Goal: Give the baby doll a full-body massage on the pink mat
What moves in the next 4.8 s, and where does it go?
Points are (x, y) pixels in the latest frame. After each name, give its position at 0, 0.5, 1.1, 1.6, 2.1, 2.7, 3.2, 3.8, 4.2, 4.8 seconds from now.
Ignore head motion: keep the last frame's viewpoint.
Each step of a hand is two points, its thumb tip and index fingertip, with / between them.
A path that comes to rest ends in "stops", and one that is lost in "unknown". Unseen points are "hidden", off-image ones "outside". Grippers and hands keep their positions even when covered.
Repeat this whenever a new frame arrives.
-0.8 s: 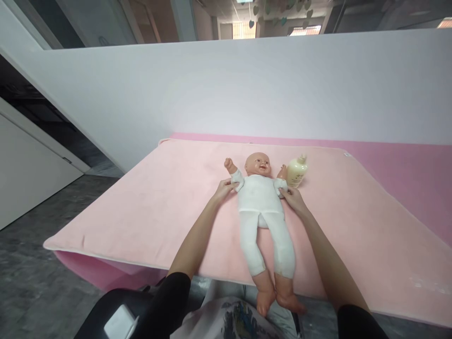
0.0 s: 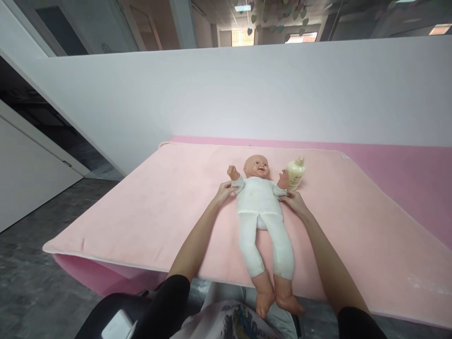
left hand: (240, 187)/(240, 185) (239, 191)/(239, 187) (212, 184)/(209, 179) (227, 207)/(229, 201) (265, 307)/(277, 295) (253, 233)/(232, 214) (256, 260)/(252, 262) (251, 203)/(250, 200) (275, 301)/(272, 296) (251, 214)/(249, 214)
right hand: (278, 196)/(277, 193) (280, 197)/(277, 194) (314, 199)/(317, 193) unknown

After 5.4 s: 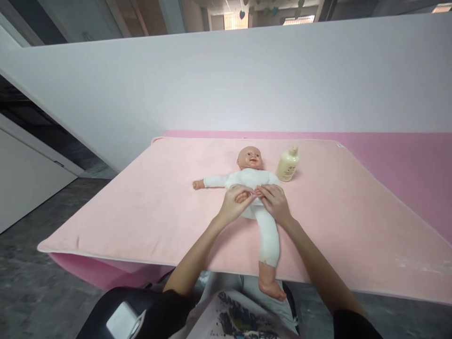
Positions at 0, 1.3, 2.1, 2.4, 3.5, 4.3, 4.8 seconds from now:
left hand: (256, 197)/(254, 199) (273, 256)/(272, 260) (268, 270)/(267, 273) (247, 190)/(247, 190) (223, 197)/(225, 197) (232, 182)/(228, 169) unknown
right hand: (265, 195)/(261, 187) (304, 184)/(307, 183) (307, 182)/(308, 181) (266, 183)/(265, 176) (255, 280)/(266, 285) (285, 242)/(290, 239) (282, 269)/(282, 271)

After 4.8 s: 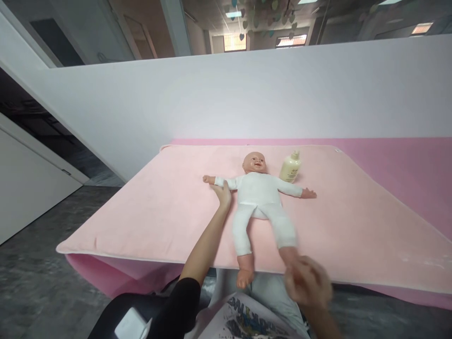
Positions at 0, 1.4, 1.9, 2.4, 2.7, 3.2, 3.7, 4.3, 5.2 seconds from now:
right hand: (293, 260)/(293, 261) (282, 241)/(279, 240) (279, 199)/(274, 199) (282, 227)/(278, 227) (280, 198)/(275, 201) (278, 215)/(275, 218) (269, 246)/(267, 253) (280, 208)/(276, 211) (310, 235)/(306, 231)

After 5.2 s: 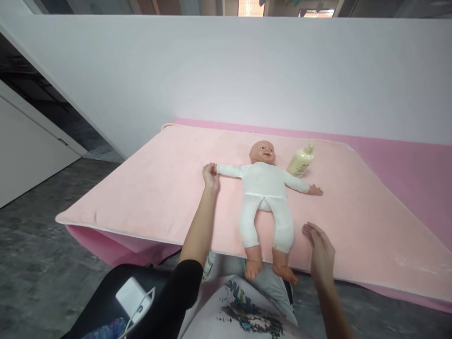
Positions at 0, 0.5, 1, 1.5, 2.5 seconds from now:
left hand: (212, 164)/(208, 164) (257, 182)/(256, 170) (242, 175)/(240, 166) (210, 164)/(211, 173) (218, 162)/(217, 161)
right hand: (313, 231)/(309, 227) (301, 208)/(278, 203) (311, 183)/(294, 174) (318, 183)/(322, 182) (325, 180)/(318, 183)

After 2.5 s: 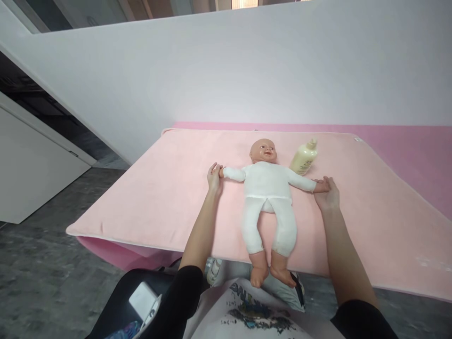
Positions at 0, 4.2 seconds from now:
left hand: (218, 164)/(217, 163) (285, 197)/(298, 188)

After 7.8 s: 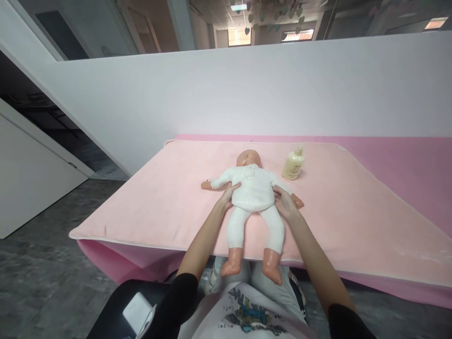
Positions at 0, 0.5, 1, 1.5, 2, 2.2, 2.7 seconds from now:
right hand: (273, 186)/(270, 187) (273, 174)/(272, 176) (310, 185)/(311, 180) (266, 204)/(259, 202) (259, 191)/(256, 191) (259, 190)/(256, 191) (257, 182)/(255, 183)

